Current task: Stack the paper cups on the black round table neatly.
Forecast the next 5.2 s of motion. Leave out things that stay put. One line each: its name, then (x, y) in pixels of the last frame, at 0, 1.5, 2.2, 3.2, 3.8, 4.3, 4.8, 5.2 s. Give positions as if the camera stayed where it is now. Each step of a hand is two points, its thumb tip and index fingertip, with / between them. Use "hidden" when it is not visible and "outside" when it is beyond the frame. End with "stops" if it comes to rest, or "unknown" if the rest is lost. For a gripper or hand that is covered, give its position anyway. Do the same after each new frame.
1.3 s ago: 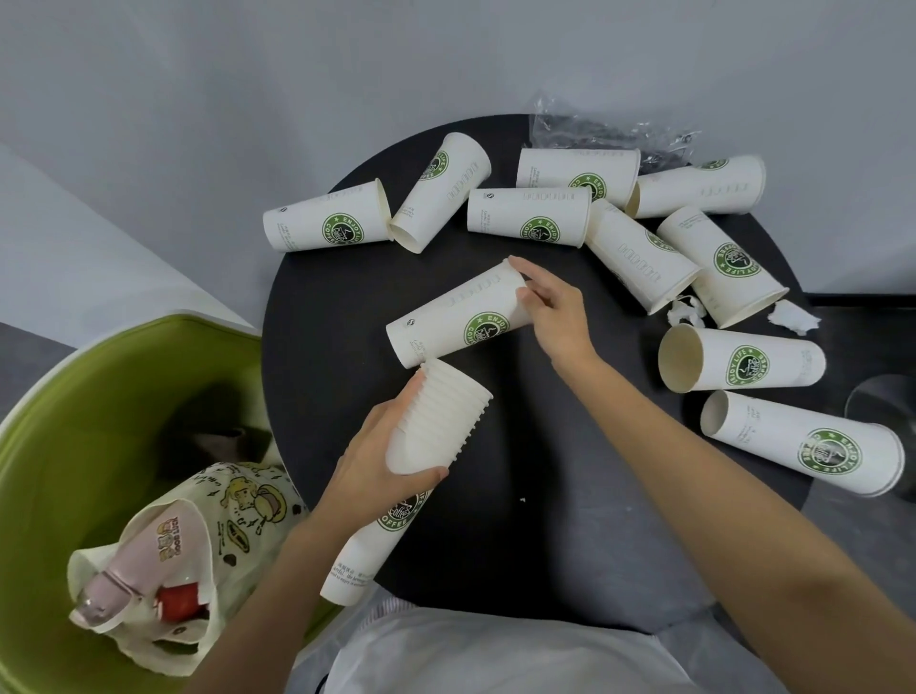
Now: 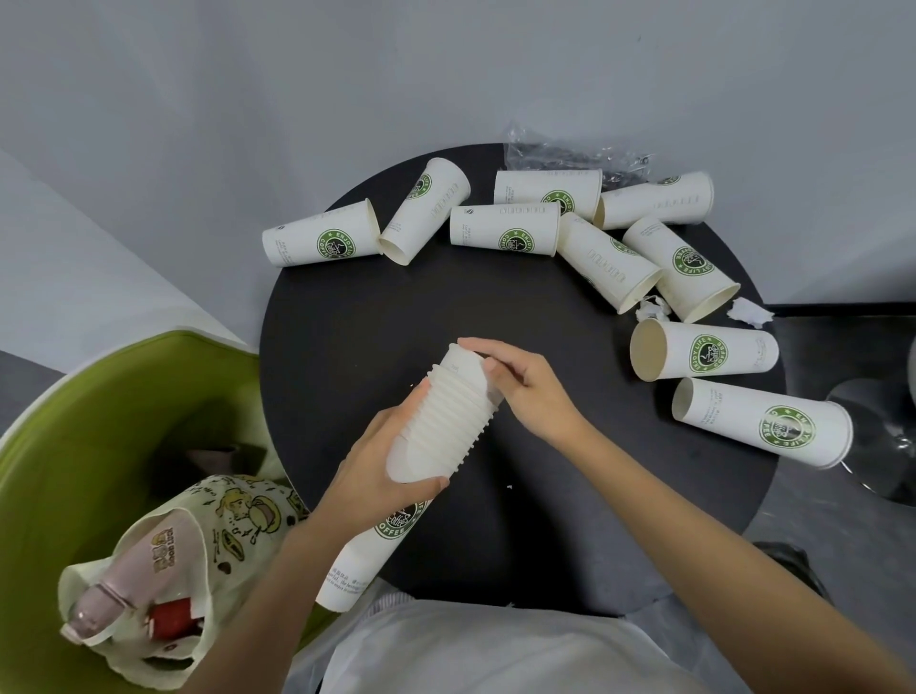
stack of white paper cups: (405, 484) (504, 467) (588, 456) (579, 461) (570, 462) (570, 468) (553, 473) (556, 462)
white paper cup with green logo: (764, 422) (764, 422) (752, 416) (763, 422) (691, 409) (651, 407) (629, 396) hidden
left hand: (450, 478)/(422, 376) (544, 465)/(533, 361) (627, 464)/(627, 363) (624, 471)/(613, 376) (606, 483)/(631, 383) (613, 491)/(626, 386) (600, 481)/(610, 380) (602, 472)/(606, 369)
right hand: (487, 360)/(460, 343) (653, 359)/(638, 343) (828, 404)/(812, 386) (850, 433)/(850, 411) (767, 393)/(754, 374) (678, 399)/(671, 373) (651, 397)/(639, 371) (655, 384)/(647, 360)

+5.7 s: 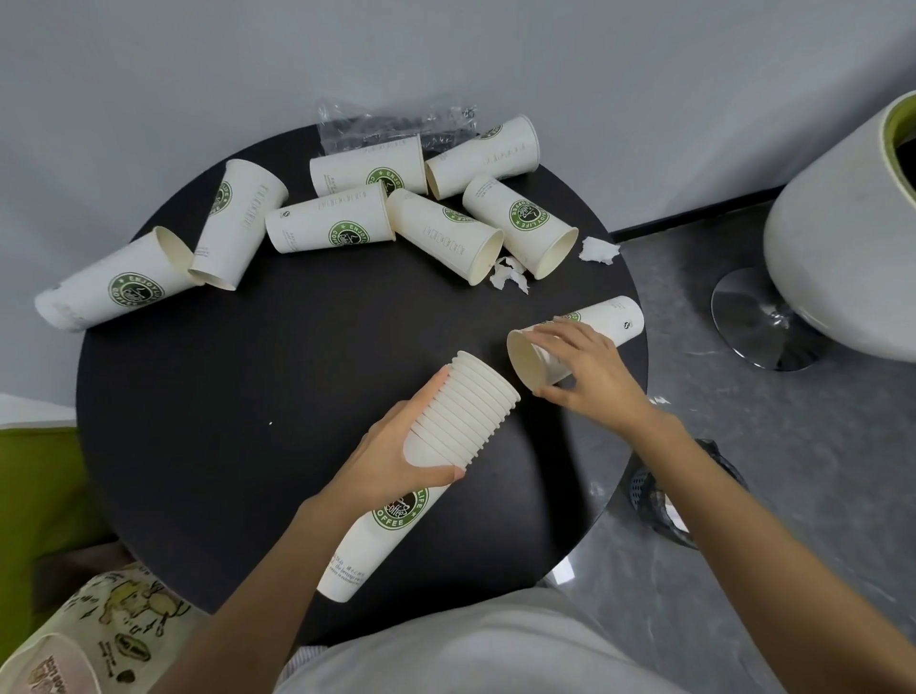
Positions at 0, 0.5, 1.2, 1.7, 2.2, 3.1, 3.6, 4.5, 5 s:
stack of white paper cups: (412, 477) (405, 472) (377, 478) (336, 515) (326, 528) (343, 512) (339, 510) (354, 433) (348, 429)
white paper cup with green logo: (575, 341) (576, 336) (529, 341) (478, 338) (420, 355) (387, 379) (377, 383) hidden hidden
left hand: (463, 472)/(444, 366) (455, 464)/(430, 361) (425, 468)/(396, 364) (387, 507)/(360, 396) (376, 516)/(345, 404) (392, 495)/(342, 385) (391, 495)/(341, 373) (405, 407)/(356, 309) (396, 403)/(348, 311)
right hand: (532, 393)/(525, 332) (549, 388)/(504, 338) (490, 375)/(475, 312) (466, 323)/(506, 255) (436, 319)/(467, 277) (419, 371)/(417, 325) (417, 376)/(405, 330) (482, 281)/(486, 246) (467, 256)/(469, 225)

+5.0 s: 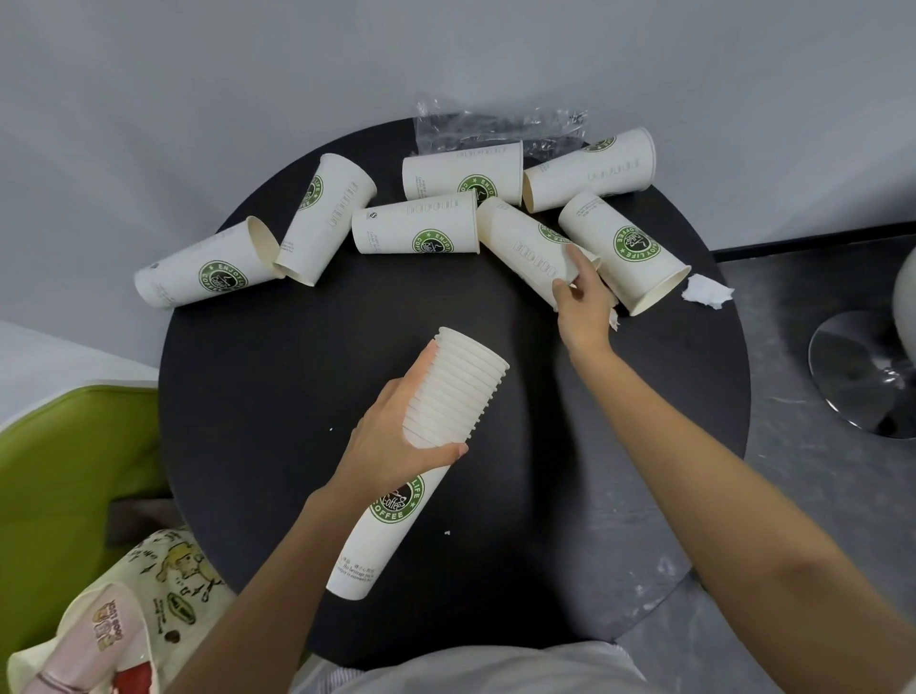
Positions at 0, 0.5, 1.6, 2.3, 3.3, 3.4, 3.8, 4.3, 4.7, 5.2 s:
stack of white paper cups: (412, 464) (401, 474) (365, 533) (352, 554) (334, 478) (330, 460) (326, 412) (324, 399) (319, 404) (307, 423)
white paper cup with green logo: (535, 253) (547, 274) (470, 395) (435, 421) hidden hidden hidden hidden hidden hidden
white paper cup with green logo: (417, 226) (417, 226) (417, 226) (417, 226) (417, 226) (417, 226) (417, 226) (413, 227) (417, 231) (440, 252)
left hand: (464, 442)/(428, 337) (454, 452)/(415, 346) (423, 527)/(401, 400) (419, 546)/(391, 410) (388, 457)/(356, 344) (385, 442)/(353, 331) (376, 396)/(347, 297) (373, 384)/(345, 291) (367, 389)/(336, 295) (357, 411)/(322, 308)
right hand: (558, 285)/(566, 249) (576, 313)/(583, 273) (520, 354)/(487, 332) (449, 408)/(424, 382) (466, 304)/(450, 286) (472, 288)/(455, 269) (488, 242)/(476, 219) (465, 224)/(448, 205) (472, 230)/(458, 202) (501, 226)/(489, 204)

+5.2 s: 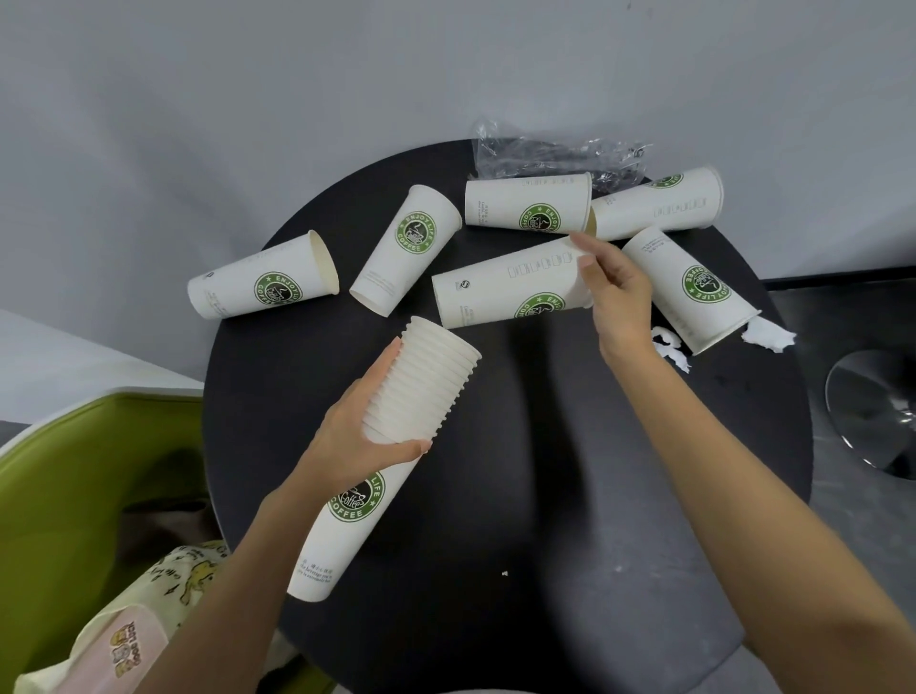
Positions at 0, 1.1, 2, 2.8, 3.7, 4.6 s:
stack of white paper cups: (379, 458) (389, 529) (357, 557) (251, 506) (235, 471) (233, 490)
white paper cup with green logo: (514, 283) (476, 370) (433, 394) hidden hidden hidden
white paper cup with green logo: (265, 278) (265, 278) (265, 278) (265, 278) (262, 281) (280, 261)
left hand: (430, 446)/(398, 337) (452, 515)/(417, 390) (420, 535)/(377, 409) (304, 484)/(253, 375) (284, 448)/(229, 360) (283, 466)/(231, 369)
right hand: (581, 262)/(570, 239) (494, 353)/(471, 330) (444, 381)/(420, 361) (344, 306)/(328, 290) (325, 275)/(302, 259) (358, 258)/(333, 231)

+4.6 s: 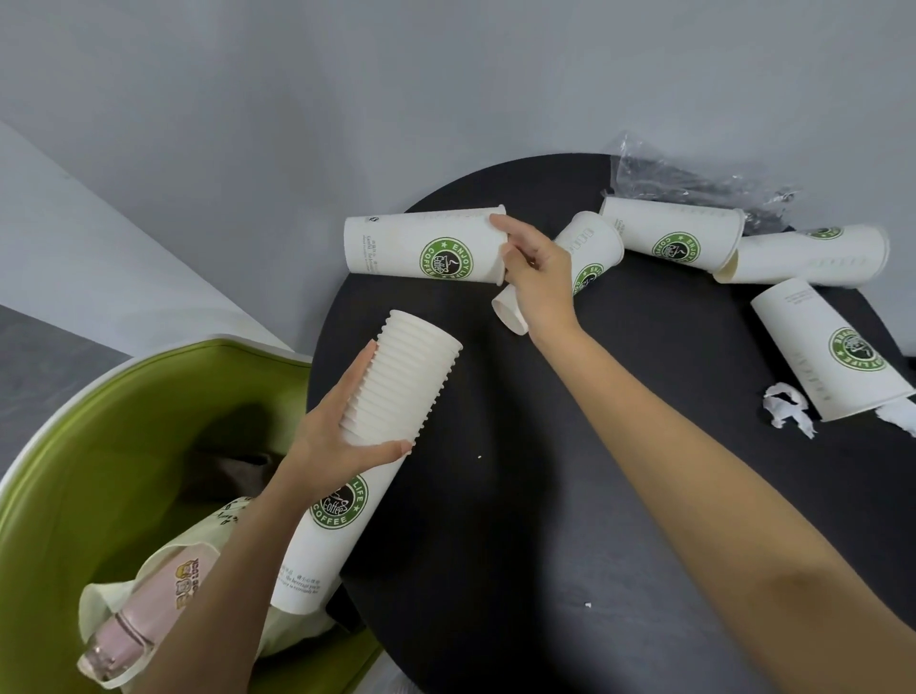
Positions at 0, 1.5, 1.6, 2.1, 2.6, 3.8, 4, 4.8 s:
stack of white paper cups: (362, 461) (447, 581) (449, 583) (452, 579) (455, 541) (474, 438) (474, 440) (465, 477)
white paper cup with green logo: (428, 245) (557, 409) (554, 414) (559, 422) (565, 407) hidden hidden hidden
white paper cup with green logo: (580, 259) (580, 259) (580, 259) (580, 259) (580, 259) (559, 265) (554, 270) (584, 287)
left hand: (412, 448)/(374, 342) (513, 576)/(490, 433) (518, 576)/(492, 433) (519, 568)/(498, 427) (535, 527)/(497, 393) (527, 419)/(508, 319) (528, 423)/(509, 324) (526, 457)/(504, 352)
right hand: (508, 256)/(491, 225) (567, 389)/(536, 367) (560, 397)/(527, 375) (560, 408)/(538, 378) (564, 391)/(545, 367) (622, 238)/(609, 220) (607, 247)/(595, 228) (655, 267)/(643, 242)

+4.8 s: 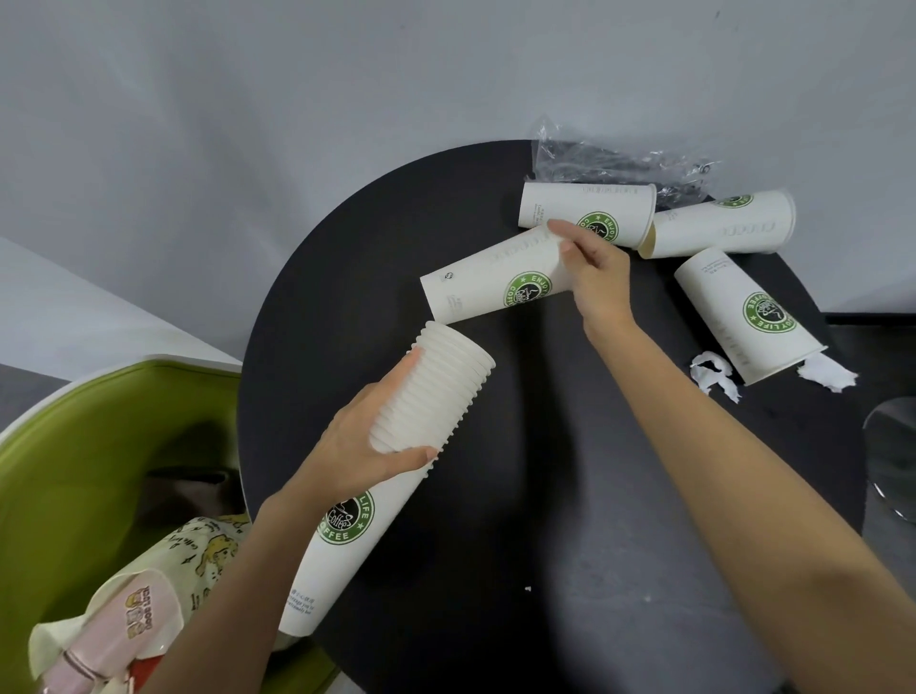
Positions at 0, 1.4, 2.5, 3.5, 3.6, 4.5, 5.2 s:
stack of white paper cups: (378, 477) (399, 476) (445, 431) (459, 396) (457, 396) (432, 428) (449, 447)
white paper cup with green logo: (499, 275) (496, 338) hidden hidden hidden hidden hidden
white paper cup with green logo: (590, 212) (590, 212) (590, 212) (582, 215) (579, 222) (606, 264) (560, 306)
left hand: (438, 451)/(414, 348) (462, 455)/(445, 346) (507, 407)/(498, 306) (515, 378)/(509, 284) (514, 378)/(507, 284) (494, 417)/(487, 312) (514, 438)/(513, 324)
right hand: (565, 249)/(550, 225) (501, 330)/(477, 307) (598, 266)/(582, 252) (625, 229)/(615, 207) (623, 236)/(610, 212) (693, 250)/(671, 235) (592, 317)/(561, 312)

